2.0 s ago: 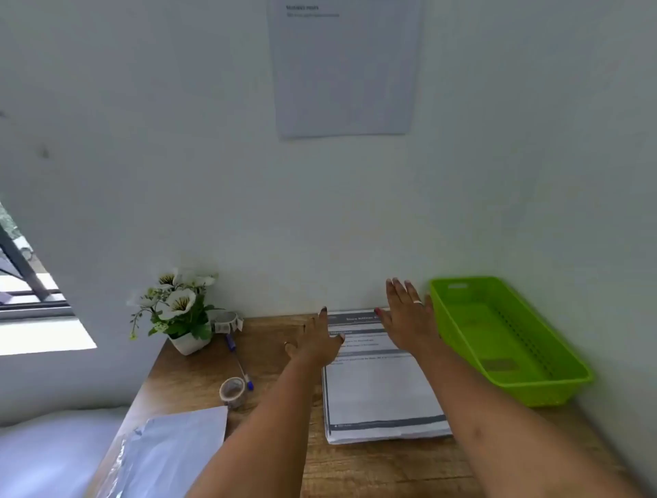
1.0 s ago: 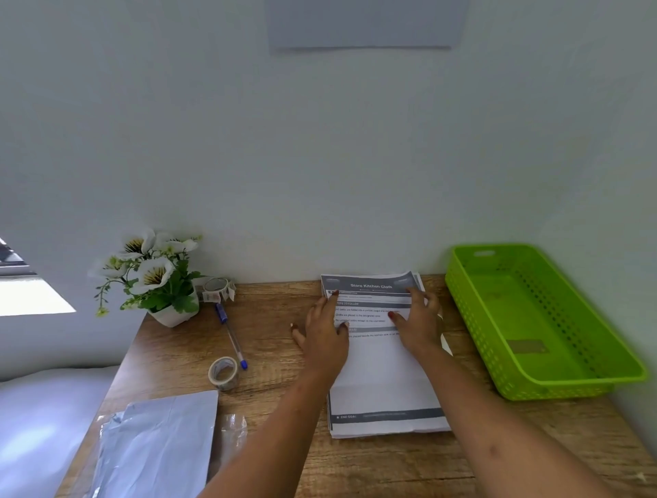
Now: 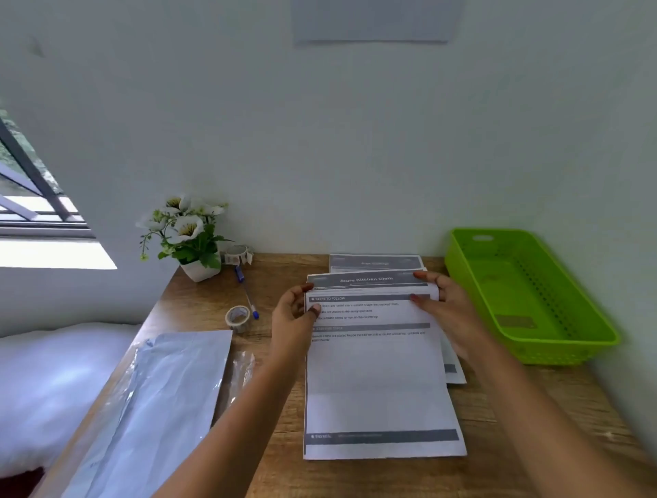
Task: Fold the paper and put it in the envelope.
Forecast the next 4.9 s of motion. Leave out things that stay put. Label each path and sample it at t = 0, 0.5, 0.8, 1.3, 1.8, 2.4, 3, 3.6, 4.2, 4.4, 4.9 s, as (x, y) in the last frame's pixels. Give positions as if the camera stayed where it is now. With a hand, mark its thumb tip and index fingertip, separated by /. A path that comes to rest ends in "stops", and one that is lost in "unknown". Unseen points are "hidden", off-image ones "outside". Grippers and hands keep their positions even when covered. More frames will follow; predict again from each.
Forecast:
printed paper sheet: (378, 361) (391, 392) (386, 394) (395, 440) (396, 405) (398, 439) (388, 426) (401, 400) (392, 406) (391, 398) (396, 389)
left hand: (319, 305)/(314, 285) (332, 335)/(328, 318) (327, 334)/(323, 316) (331, 364)/(332, 347) (339, 320)/(339, 313) (351, 331)/(355, 328) (316, 321)/(322, 323) (329, 332)/(335, 327) (335, 343)/(324, 304) (329, 336)/(323, 309) (319, 337)/(328, 334)
right hand: (410, 296)/(412, 273) (417, 328)/(421, 301) (421, 326)/(424, 302) (441, 365)/(445, 334) (436, 319)/(434, 310) (382, 329)/(379, 327) (470, 313)/(473, 310) (450, 319)/(451, 309) (456, 325)/(441, 325) (461, 318)/(452, 297) (444, 333)/(447, 339)

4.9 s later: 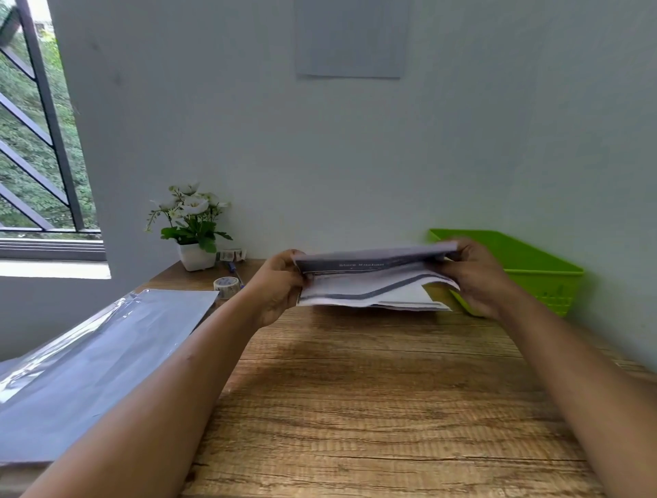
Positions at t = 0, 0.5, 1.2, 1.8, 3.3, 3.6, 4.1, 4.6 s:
printed paper sheet: (376, 275) (370, 279) (370, 272) (371, 266) (383, 321) (393, 323) stops
white envelope: (111, 361) (111, 361) (111, 361) (111, 361) (111, 361) (111, 361) (142, 366) (152, 340)
left hand: (305, 277)/(313, 263) (314, 271)/(313, 248) (355, 258)/(353, 263) (343, 256)/(343, 248) (362, 311)/(367, 306) (301, 265)/(300, 268) (175, 334)/(127, 336) (155, 315)/(130, 287)
right hand: (424, 266)/(423, 254) (445, 254)/(423, 245) (384, 250)/(379, 254) (395, 245)/(391, 249) (399, 309)/(389, 295) (308, 285)/(300, 287) (154, 351)/(171, 348) (182, 328)/(200, 310)

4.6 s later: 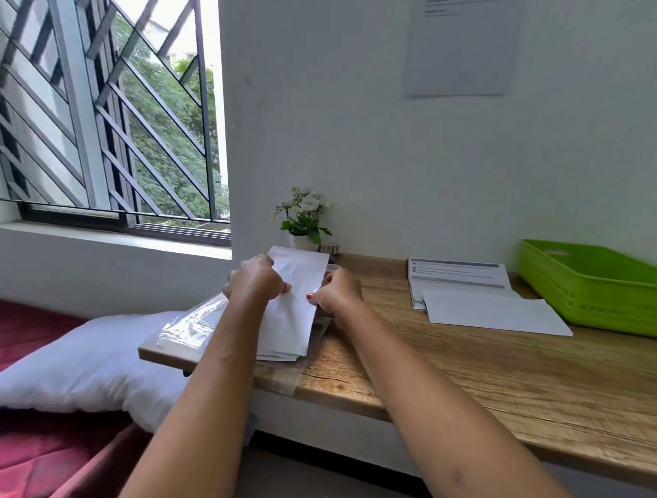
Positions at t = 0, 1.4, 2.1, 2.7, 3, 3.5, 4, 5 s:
printed paper sheet: (493, 312) (493, 312) (493, 312) (491, 300) (491, 300) (498, 292) (541, 251) (508, 287)
white envelope: (291, 300) (443, 241) (448, 257) (431, 274) (428, 278) (429, 279) (420, 272) (415, 266)
left hand: (288, 284)/(269, 262) (385, 251)/(372, 239) (392, 281)/(394, 260) (397, 300)/(408, 272) (403, 295)/(405, 280) (397, 293)/(395, 287) (427, 286)/(426, 281) (431, 281)/(434, 283)
right hand: (310, 295)/(321, 284) (510, 258)/(489, 247) (502, 243)/(491, 226) (466, 311)/(474, 297) (472, 306)/(480, 301) (492, 281)/(499, 281) (510, 256)/(497, 245) (488, 290)/(479, 290)

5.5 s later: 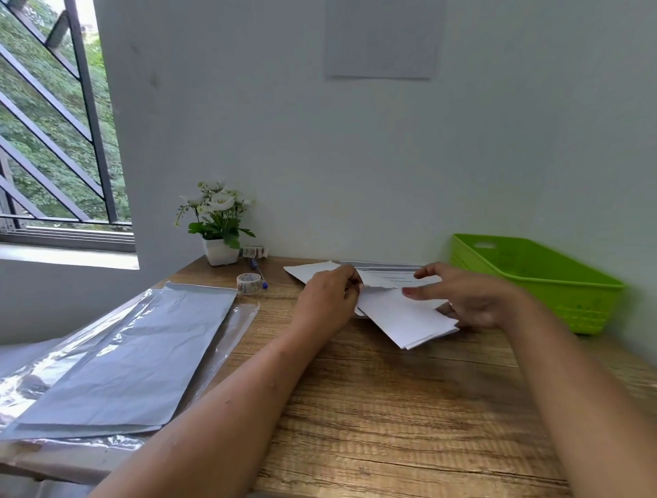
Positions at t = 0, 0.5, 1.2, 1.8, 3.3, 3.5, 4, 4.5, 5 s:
printed paper sheet: (402, 313) (386, 290) hidden hidden hidden hidden hidden hidden hidden
white envelope: (344, 275) (342, 275) (374, 283) (376, 289) (354, 286) stops
left hand: (355, 281)/(359, 281) (353, 274)/(355, 274) (374, 282)/(378, 279) (366, 284)/(369, 284) (340, 309)/(343, 306) (336, 311)/(344, 312) (341, 315)/(346, 311) (344, 313)/(348, 309) (345, 313)/(353, 306)
right hand: (400, 294)/(405, 282) (410, 296)/(405, 286) (388, 291)/(398, 279) (387, 303)/(387, 284) (351, 319)/(347, 314) (356, 317)/(348, 314) (359, 315)/(356, 307) (367, 315)/(357, 314) (365, 316)/(360, 325)

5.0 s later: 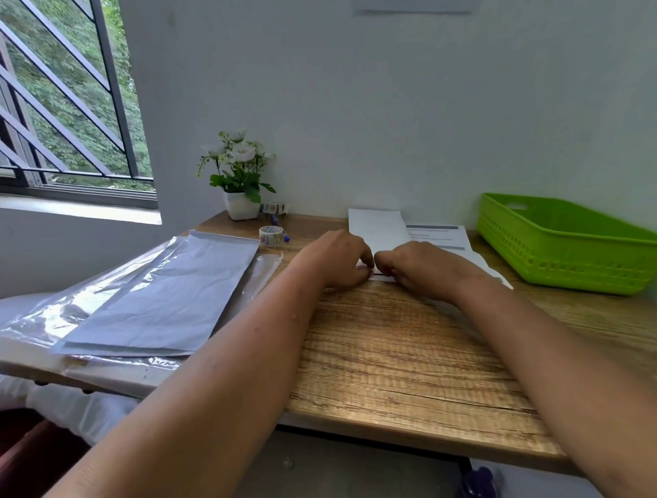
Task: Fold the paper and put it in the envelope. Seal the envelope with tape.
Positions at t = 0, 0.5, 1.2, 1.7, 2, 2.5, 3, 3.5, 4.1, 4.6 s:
white envelope: (378, 238) (378, 237) (392, 241) (391, 235) (390, 232) (406, 209) (392, 204) (405, 267) (397, 267) (397, 267)
small tape roll: (271, 235) (271, 235) (271, 235) (271, 235) (271, 235) (271, 235) (271, 235) (271, 235) (274, 232) (358, 217)
left hand: (369, 264)/(376, 259) (371, 235)/(373, 236) (374, 230)/(382, 233) (375, 221)/(374, 226) (372, 216)/(361, 216) (372, 208)/(378, 202) (312, 193)/(319, 194) (317, 253)/(308, 238) (265, 247)/(266, 230) (365, 218)/(353, 220)
right hand: (390, 268)/(385, 276) (384, 246)/(379, 242) (385, 239)/(406, 247) (399, 232)/(395, 232) (396, 222)/(409, 231) (402, 204)/(419, 205) (452, 209)/(453, 208) (455, 273)/(480, 248) (428, 252)/(436, 245) (405, 229)/(403, 217)

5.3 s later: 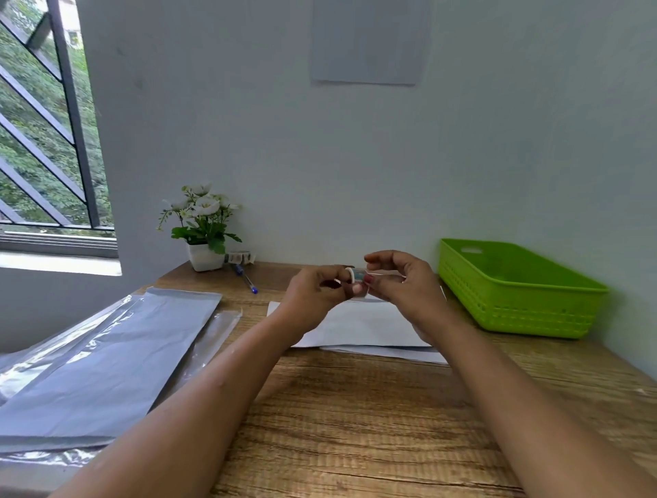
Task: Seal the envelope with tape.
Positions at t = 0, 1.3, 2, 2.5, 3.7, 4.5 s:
small tape roll: (356, 277) (351, 267) (351, 275) (349, 277) (346, 283) (343, 283)
left hand: (362, 287)/(357, 287) (352, 270)/(357, 264) (353, 273)/(359, 272) (350, 276)/(356, 274) (349, 277)/(353, 279) (346, 280)/(350, 279)
right hand: (364, 277)/(365, 260) (362, 269)/(358, 267) (369, 267)/(360, 268) (369, 272)/(357, 270) (365, 275)/(356, 279) (364, 277)/(355, 279)

